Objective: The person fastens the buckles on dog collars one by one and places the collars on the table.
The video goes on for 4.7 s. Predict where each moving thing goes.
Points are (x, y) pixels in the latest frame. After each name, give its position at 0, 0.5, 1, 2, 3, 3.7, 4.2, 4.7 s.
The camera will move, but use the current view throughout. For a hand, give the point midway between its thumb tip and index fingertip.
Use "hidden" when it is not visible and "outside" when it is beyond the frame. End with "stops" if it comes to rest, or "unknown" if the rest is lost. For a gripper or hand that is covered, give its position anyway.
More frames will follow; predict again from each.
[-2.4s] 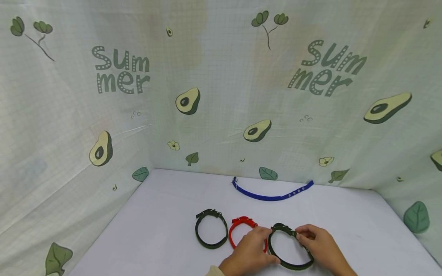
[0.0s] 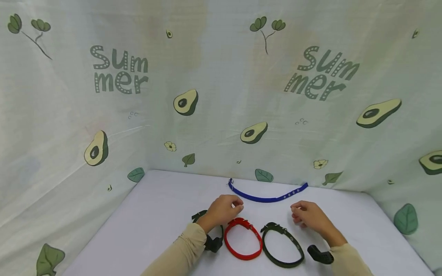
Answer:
blue dog collar: (267, 200) (267, 200) (267, 200) (269, 201) (272, 206) (275, 211) (275, 219) (278, 227)
left hand: (245, 210) (241, 197) (236, 193) (239, 194) (242, 192) (243, 195) (242, 198) (242, 192)
right hand: (297, 213) (299, 199) (296, 193) (296, 198) (300, 201) (309, 201) (315, 200) (320, 207)

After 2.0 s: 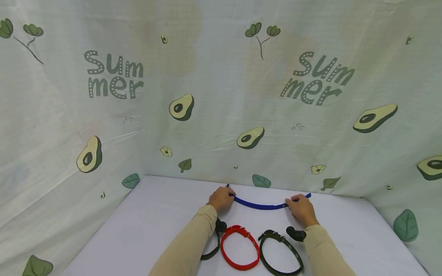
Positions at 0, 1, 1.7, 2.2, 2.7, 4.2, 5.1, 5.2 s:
blue dog collar: (267, 207) (269, 212) (272, 218) (272, 225) (275, 234) (271, 255) (271, 250) (272, 249)
left hand: (236, 200) (238, 197) (240, 200) (239, 204) (238, 198) (247, 199) (251, 199) (252, 199)
right hand: (294, 203) (297, 207) (307, 206) (312, 206) (318, 212) (297, 213) (282, 213) (280, 214)

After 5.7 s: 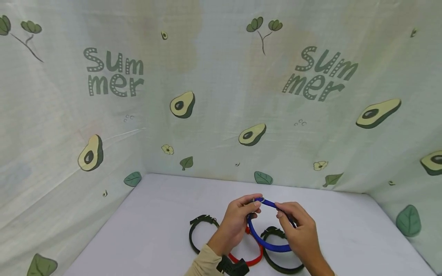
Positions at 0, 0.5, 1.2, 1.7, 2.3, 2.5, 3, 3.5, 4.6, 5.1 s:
left hand: (263, 201) (268, 204) (272, 205) (266, 199) (265, 198) (273, 205) (277, 210) (278, 213) (277, 214) (274, 211)
right hand: (279, 211) (278, 211) (274, 211) (275, 215) (277, 215) (282, 210) (291, 204) (295, 202) (290, 213) (281, 214)

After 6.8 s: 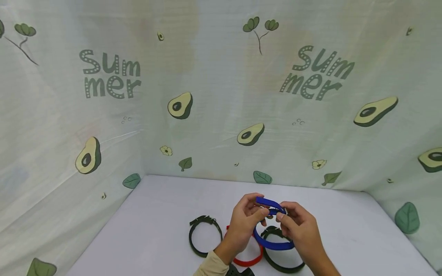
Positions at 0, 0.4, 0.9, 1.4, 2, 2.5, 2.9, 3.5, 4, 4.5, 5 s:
left hand: (269, 205) (278, 214) (279, 214) (280, 214) (279, 214) (278, 213) (277, 213) (265, 209) (265, 209) (265, 209) (273, 210)
right hand: (280, 213) (284, 212) (285, 210) (285, 210) (285, 209) (284, 210) (279, 213) (276, 214) (281, 210) (281, 209) (288, 207)

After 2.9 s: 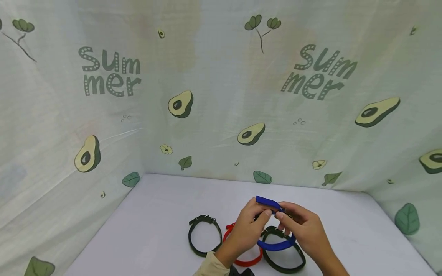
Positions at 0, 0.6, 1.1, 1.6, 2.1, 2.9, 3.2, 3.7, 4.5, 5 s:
blue dog collar: (276, 225) (272, 225) (272, 226) (271, 225) (277, 224) (272, 223) (270, 221) (269, 223) (267, 227) (265, 227)
left hand: (277, 214) (265, 210) (266, 209) (266, 209) (273, 210) (275, 211) (275, 212) (276, 212) (272, 208) (271, 208)
right hand: (280, 213) (277, 214) (281, 210) (282, 209) (289, 207) (290, 205) (286, 205) stops

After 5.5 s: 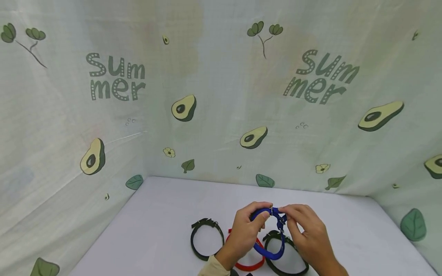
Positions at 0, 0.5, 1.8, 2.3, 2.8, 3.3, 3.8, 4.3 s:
blue dog collar: (268, 232) (267, 233) (265, 232) (264, 234) (269, 240) (271, 245) (274, 241) (283, 238)
right hand: (288, 216) (285, 217) (282, 218) (277, 223) (280, 228) (281, 230) (290, 240) (303, 248)

